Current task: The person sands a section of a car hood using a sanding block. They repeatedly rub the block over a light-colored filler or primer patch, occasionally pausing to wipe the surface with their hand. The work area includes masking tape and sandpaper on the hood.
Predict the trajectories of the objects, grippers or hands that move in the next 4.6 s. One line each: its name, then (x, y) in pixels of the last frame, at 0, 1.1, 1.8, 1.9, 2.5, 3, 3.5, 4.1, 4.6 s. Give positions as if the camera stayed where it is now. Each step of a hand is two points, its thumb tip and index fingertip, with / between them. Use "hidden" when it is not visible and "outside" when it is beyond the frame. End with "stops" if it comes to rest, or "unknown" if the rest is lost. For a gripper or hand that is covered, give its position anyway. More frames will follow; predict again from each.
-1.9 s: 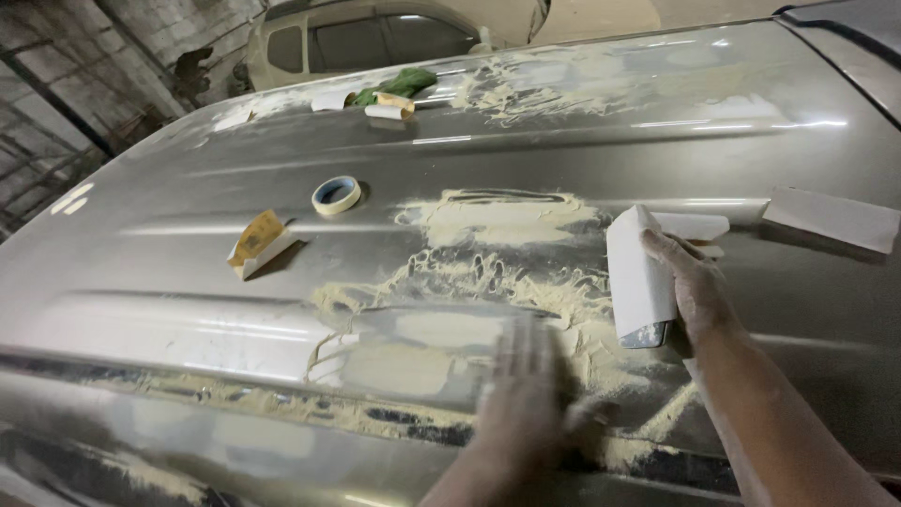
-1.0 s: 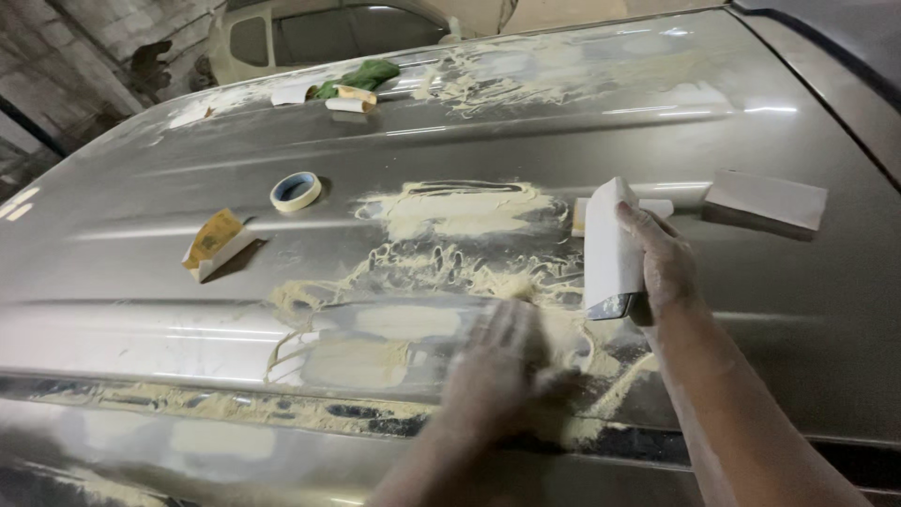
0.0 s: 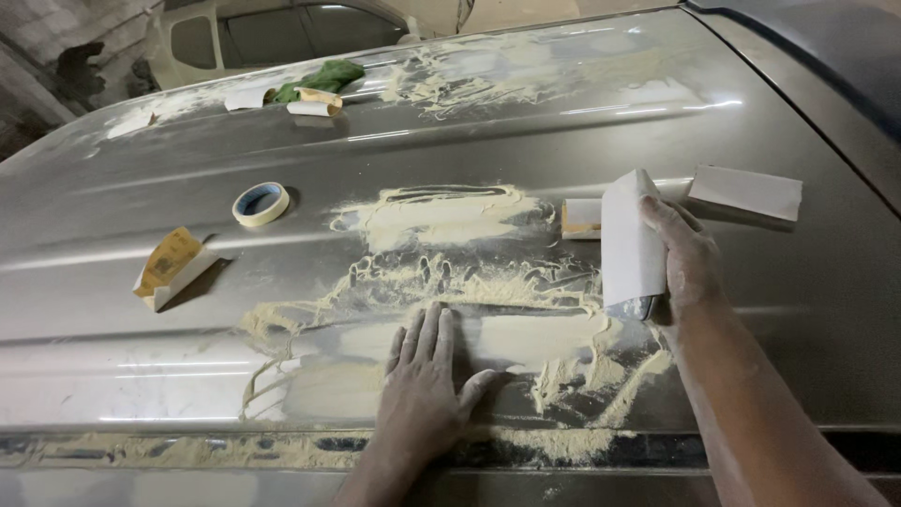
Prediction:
dark sanding block wrapped in white sandpaper: (632, 245) (632, 242) (614, 269) (615, 270) (464, 330) (474, 365) (372, 383) (371, 372) (371, 372)
left hand: (496, 372)/(444, 310) (396, 358)/(347, 308) (450, 406)/(403, 338) (408, 402)/(360, 340) (247, 290)/(233, 282) (239, 272)/(217, 263) (246, 271)/(216, 257) (236, 269)/(204, 254) (358, 416)/(333, 321)
right hand: (643, 203)/(643, 202) (641, 197)/(641, 210) (618, 248)/(614, 238) (614, 250)/(614, 241) (463, 368)/(461, 334) (466, 399)/(465, 339) (361, 400)/(371, 367) (364, 379)/(375, 353) (383, 419)/(388, 361)

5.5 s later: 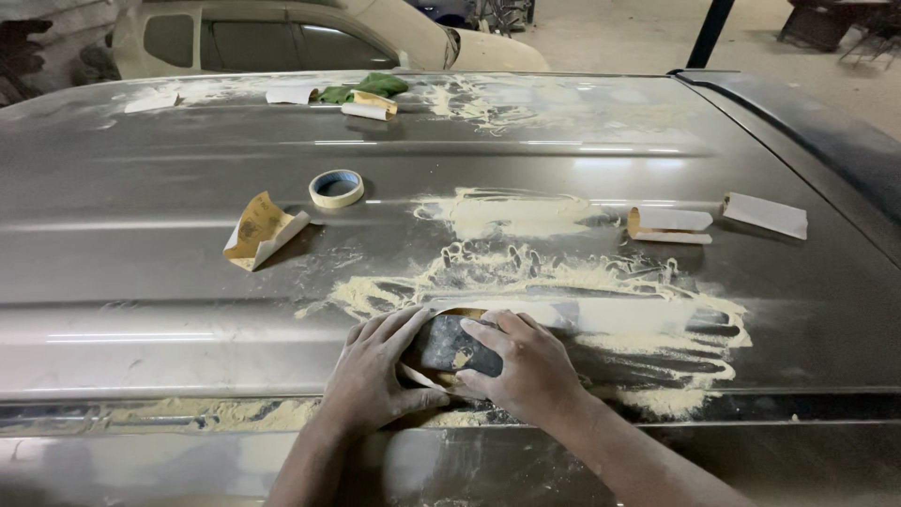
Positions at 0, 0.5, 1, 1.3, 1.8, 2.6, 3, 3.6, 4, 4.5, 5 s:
dark sanding block wrapped in white sandpaper: (453, 349) (448, 332) (458, 360) (459, 375) (453, 390) (459, 400) (456, 406) (431, 354) (458, 358) (489, 391) (500, 401)
left hand: (444, 403)/(423, 306) (453, 373)/(423, 283) (477, 390)/(438, 327) (473, 408)/(441, 350) (464, 405)/(435, 351) (468, 398)/(446, 349) (459, 407)/(434, 352) (445, 382)/(428, 351) (480, 386)/(449, 353) (506, 397)/(474, 359) (515, 409)/(481, 372)
right hand: (462, 378)/(470, 322) (450, 377)/(471, 308) (488, 392)/(470, 340) (501, 418)/(476, 362) (489, 415)/(466, 359) (488, 426)/(470, 365) (484, 432)/(465, 368) (477, 402)/(455, 343) (505, 401)/(480, 354) (523, 409)/(496, 363) (529, 423)/(506, 369)

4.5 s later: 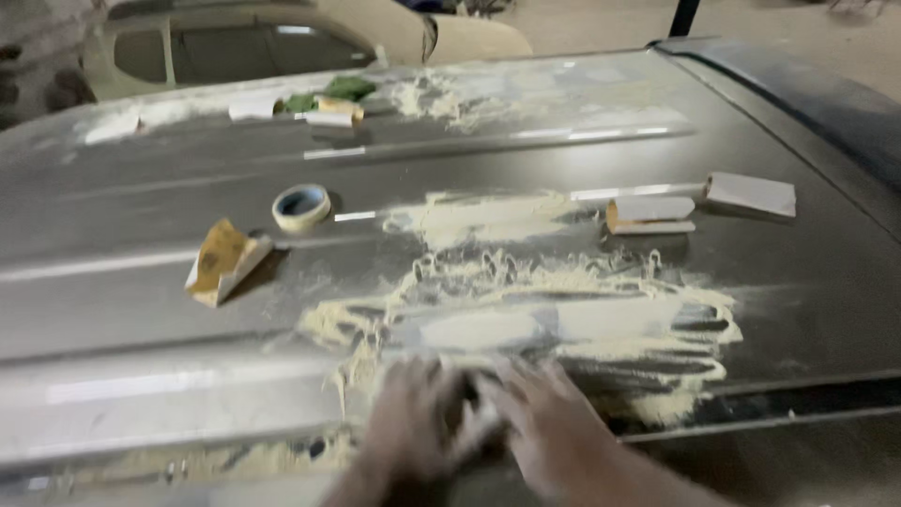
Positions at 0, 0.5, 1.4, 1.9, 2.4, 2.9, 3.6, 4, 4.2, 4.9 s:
dark sanding block wrapped in white sandpaper: (473, 401) (485, 412) (467, 367) (456, 385) (435, 414) (403, 390) (394, 428) (402, 430) (377, 382) (394, 384)
left hand: (489, 409)/(456, 369) (500, 420)/(464, 382) (494, 399)/(461, 358) (474, 407)/(440, 369) (449, 417)/(421, 371) (425, 410)/(394, 383) (414, 432)/(382, 388) (414, 430)/(380, 384) (402, 417)/(374, 374) (412, 415)/(396, 362)
right hand: (510, 417)/(479, 371) (517, 431)/(489, 378) (521, 415)/(489, 360) (505, 420)/(473, 371) (459, 436)/(439, 376) (453, 430)/(429, 371) (423, 452)/(398, 385) (429, 457)/(405, 390) (430, 431)/(407, 373) (429, 433)/(418, 373)

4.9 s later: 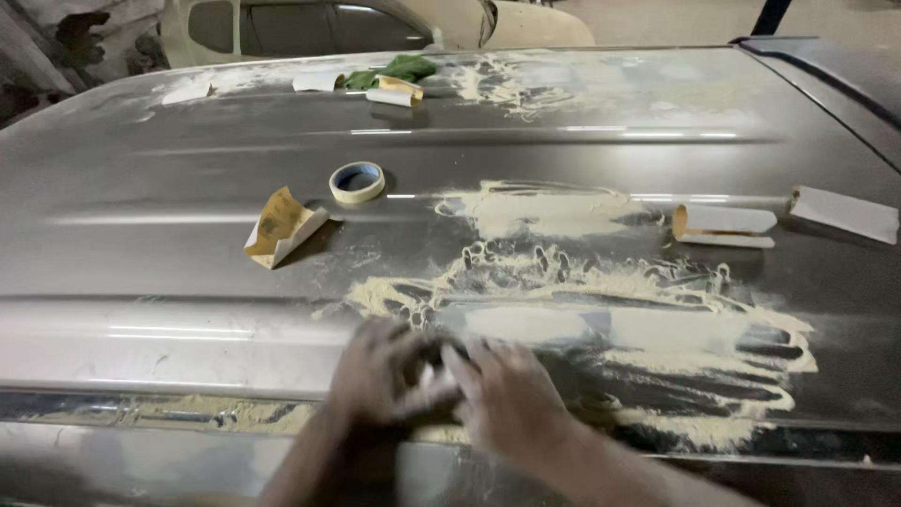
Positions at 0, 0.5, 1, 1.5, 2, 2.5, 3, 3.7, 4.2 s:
dark sanding block wrapped in white sandpaper: (435, 368) (459, 361) (498, 404) (503, 400) (504, 356) (490, 384) (480, 406) (657, 340) (655, 334)
left hand: (450, 400)/(438, 346) (481, 393)/(453, 353) (508, 410)/(488, 356) (521, 411)/(498, 366) (524, 395)/(499, 348) (518, 405)/(489, 356) (505, 428)/(471, 377) (583, 451)/(501, 347) (570, 451)/(510, 350)
right hand: (465, 421)/(459, 360) (501, 415)/(482, 354) (529, 435)/(510, 372) (540, 428)/(522, 367) (545, 414)/(525, 356) (526, 423)/(509, 365) (524, 452)/(499, 385) (701, 358)/(675, 328) (691, 352)/(665, 321)

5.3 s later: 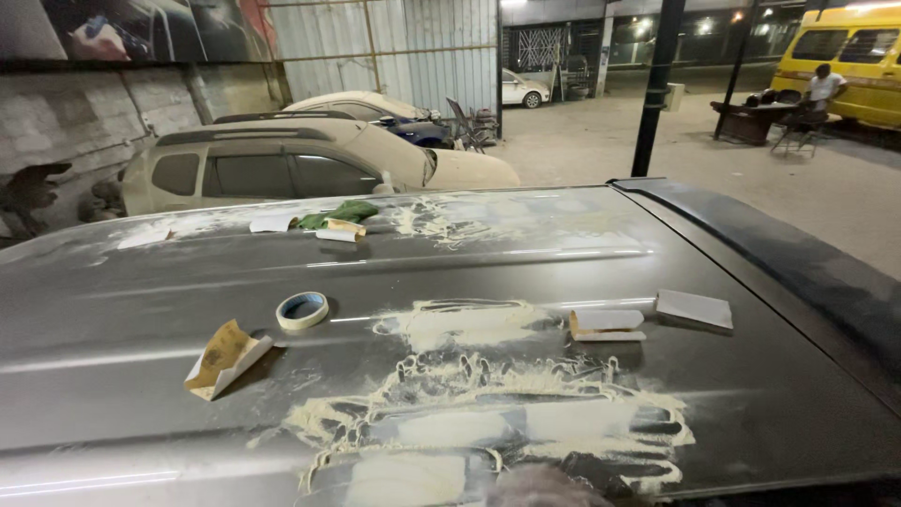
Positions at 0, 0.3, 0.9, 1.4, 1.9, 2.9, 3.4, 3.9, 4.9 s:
dark sanding block wrapped in white sandpaper: (508, 506) outside outside (509, 448) (485, 429) (476, 458) (470, 439) (479, 443) (495, 473)
left hand: (465, 447)/(474, 432) outside/(449, 469) outside/(491, 501) (325, 390)/(310, 383) (362, 394)/(341, 377) (368, 395)/(345, 383) (369, 396)/(347, 384) (373, 395)/(352, 383) (373, 385)/(352, 381)
right hand: (544, 493)/(531, 449) outside/(512, 490) outside (513, 490)/(495, 444) (486, 482)/(473, 445) (469, 505)/(457, 467) (475, 491)/(467, 455) (476, 490)/(465, 457) outside/(485, 460)

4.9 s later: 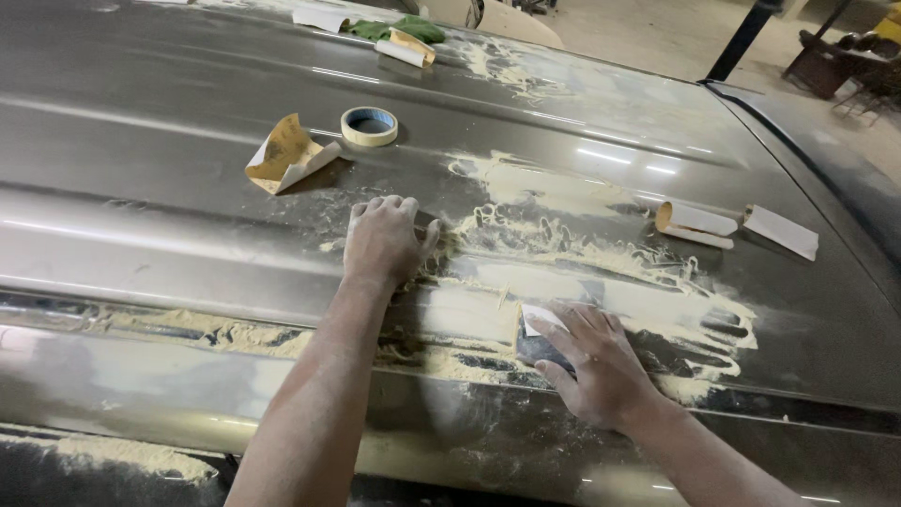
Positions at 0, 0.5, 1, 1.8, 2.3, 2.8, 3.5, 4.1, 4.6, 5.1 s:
dark sanding block wrapped in white sandpaper: (543, 335) (502, 311) (473, 311) (441, 309) (472, 341) (503, 358) (507, 320) (559, 354) (539, 322) (549, 345)
right hand: (542, 368)/(537, 322) (495, 346)/(491, 306) (461, 347)/(458, 306) (431, 351)/(430, 303) (456, 376)/(451, 325) (483, 386)/(477, 337) (504, 364)/(503, 320) (528, 375)/(535, 334) (530, 362)/(536, 323) (528, 368)/(533, 329)

